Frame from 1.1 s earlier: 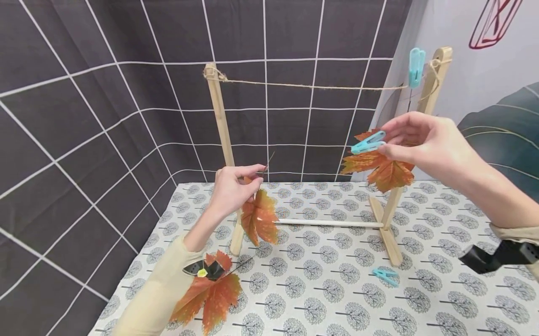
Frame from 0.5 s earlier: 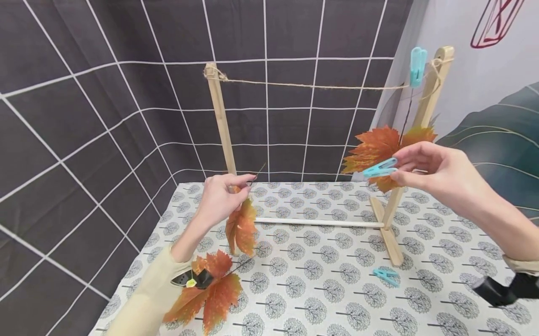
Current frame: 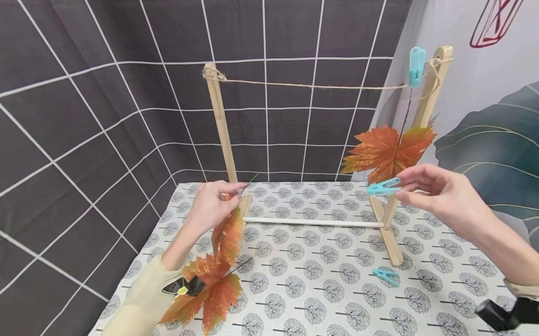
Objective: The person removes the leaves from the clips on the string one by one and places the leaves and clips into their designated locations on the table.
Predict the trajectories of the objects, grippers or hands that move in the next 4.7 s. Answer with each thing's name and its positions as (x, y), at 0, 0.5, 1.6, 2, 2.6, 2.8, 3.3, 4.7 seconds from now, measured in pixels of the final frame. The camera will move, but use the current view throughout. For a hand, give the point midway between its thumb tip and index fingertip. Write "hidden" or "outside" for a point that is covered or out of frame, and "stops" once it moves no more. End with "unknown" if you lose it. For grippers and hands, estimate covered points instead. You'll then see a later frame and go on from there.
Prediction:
orange maple leaf: (228, 237) (215, 248) (196, 267) (195, 277) (194, 285) (196, 287) (198, 290) (208, 289)
light blue clothespin: (384, 188) (386, 201) (387, 231) (386, 241) (383, 256) (382, 259) (379, 267) (377, 285)
left hand: (246, 191) (237, 201) (226, 223) (225, 232) (225, 241) (227, 242) (231, 246) (239, 251)
right hand: (404, 189) (405, 204) (405, 234) (404, 244) (399, 260) (397, 263) (393, 271) (391, 290)

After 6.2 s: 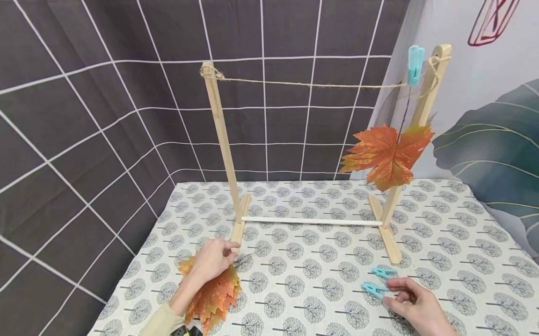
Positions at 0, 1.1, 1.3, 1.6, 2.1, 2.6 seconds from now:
left hand: (240, 253) (262, 224) (268, 213) (286, 192) (305, 168) (337, 147)
right hand: (389, 294) (420, 240) (430, 221) (440, 186) (451, 130) (456, 73)

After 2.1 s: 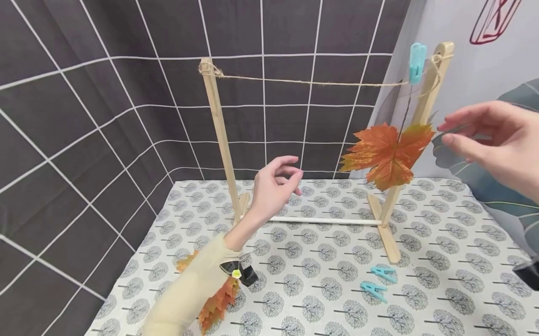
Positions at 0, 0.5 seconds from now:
left hand: (305, 167) (337, 147)
right hand: (453, 130) (459, 72)

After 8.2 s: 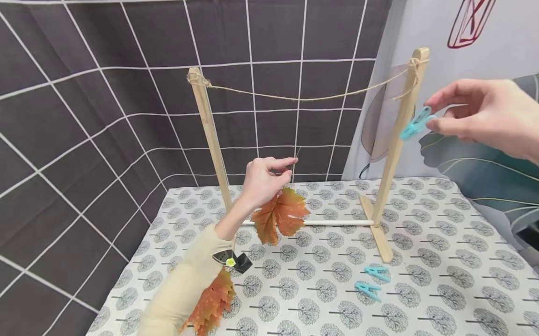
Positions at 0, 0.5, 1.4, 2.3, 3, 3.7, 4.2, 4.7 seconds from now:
orange maple leaf: (280, 214) (260, 223) (225, 243) (198, 265) (192, 277) (192, 287) (195, 293) (200, 295)
light blue clothespin: (418, 124) (423, 146) (414, 179) (406, 205) (407, 229) (404, 246) (404, 255) (404, 267)
left hand: (297, 166) (282, 175) (253, 197) (232, 217) (220, 231) (220, 242) (224, 247) (227, 250)
right hand: (433, 118) (441, 141) (433, 177) (425, 205) (426, 231) (422, 249) (420, 260) (419, 269)

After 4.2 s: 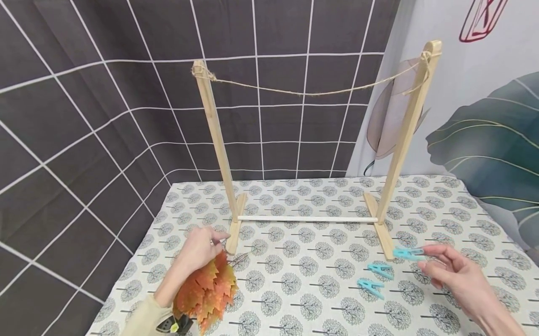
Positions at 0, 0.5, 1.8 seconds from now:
light blue clothespin: (409, 254) (409, 266) (410, 275)
left hand: (227, 243) (230, 246) (234, 254)
right hand: (425, 259) (424, 269) (424, 278)

